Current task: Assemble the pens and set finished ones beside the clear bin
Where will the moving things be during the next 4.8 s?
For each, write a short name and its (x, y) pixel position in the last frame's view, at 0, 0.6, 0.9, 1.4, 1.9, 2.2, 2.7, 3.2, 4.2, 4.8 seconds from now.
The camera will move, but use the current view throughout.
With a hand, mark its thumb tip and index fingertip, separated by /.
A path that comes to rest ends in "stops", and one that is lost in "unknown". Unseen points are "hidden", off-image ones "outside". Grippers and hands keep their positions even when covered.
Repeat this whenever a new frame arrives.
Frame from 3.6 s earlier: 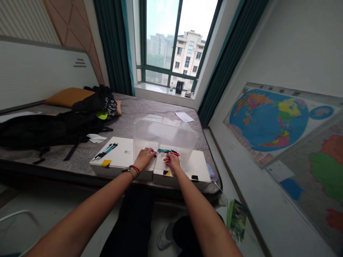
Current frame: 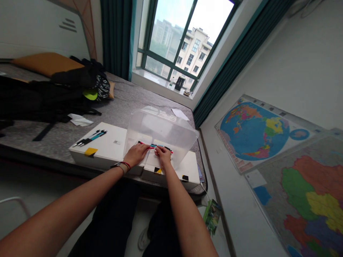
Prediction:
right hand: (156, 148)/(157, 146) (157, 148)/(156, 145) (155, 150)/(152, 149) (152, 150)/(150, 150) (153, 150)/(150, 149) (156, 149)/(152, 147) (154, 144)/(154, 143) (152, 143)/(150, 142) (159, 149)/(157, 149) (159, 147)/(158, 148)

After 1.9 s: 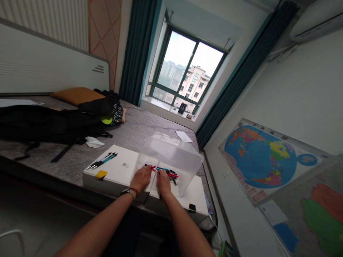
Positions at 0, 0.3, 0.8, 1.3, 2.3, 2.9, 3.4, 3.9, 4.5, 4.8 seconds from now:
thin pen refill: hidden hidden hidden hidden hidden hidden hidden (170, 164) (161, 174) (157, 174)
right hand: (159, 174)/(156, 173) (162, 174)/(158, 171) (161, 168)/(160, 166) (158, 167)/(157, 165) (165, 174)/(163, 174) (164, 171)/(163, 172) (165, 172)/(165, 172) (170, 162)/(171, 159) (159, 174)/(157, 171) (157, 175)/(154, 171)

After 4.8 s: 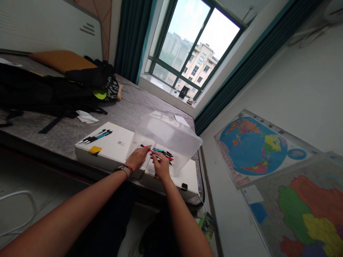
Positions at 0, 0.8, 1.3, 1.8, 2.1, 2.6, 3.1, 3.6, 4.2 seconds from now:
right hand: (154, 155)/(151, 151) (155, 150)/(157, 146) (156, 149)/(155, 148) (156, 150)/(154, 149) (156, 150)/(155, 149) (157, 150)/(158, 145) (171, 154)/(169, 151) (170, 154)/(168, 154) (167, 149)/(166, 147)

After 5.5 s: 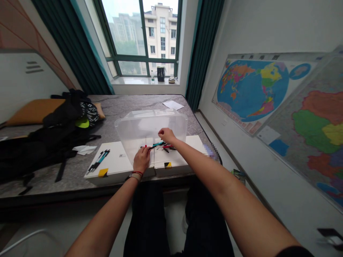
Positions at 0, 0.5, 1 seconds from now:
right hand: (160, 136)/(158, 136) (161, 148)/(159, 149) (164, 144)/(163, 144)

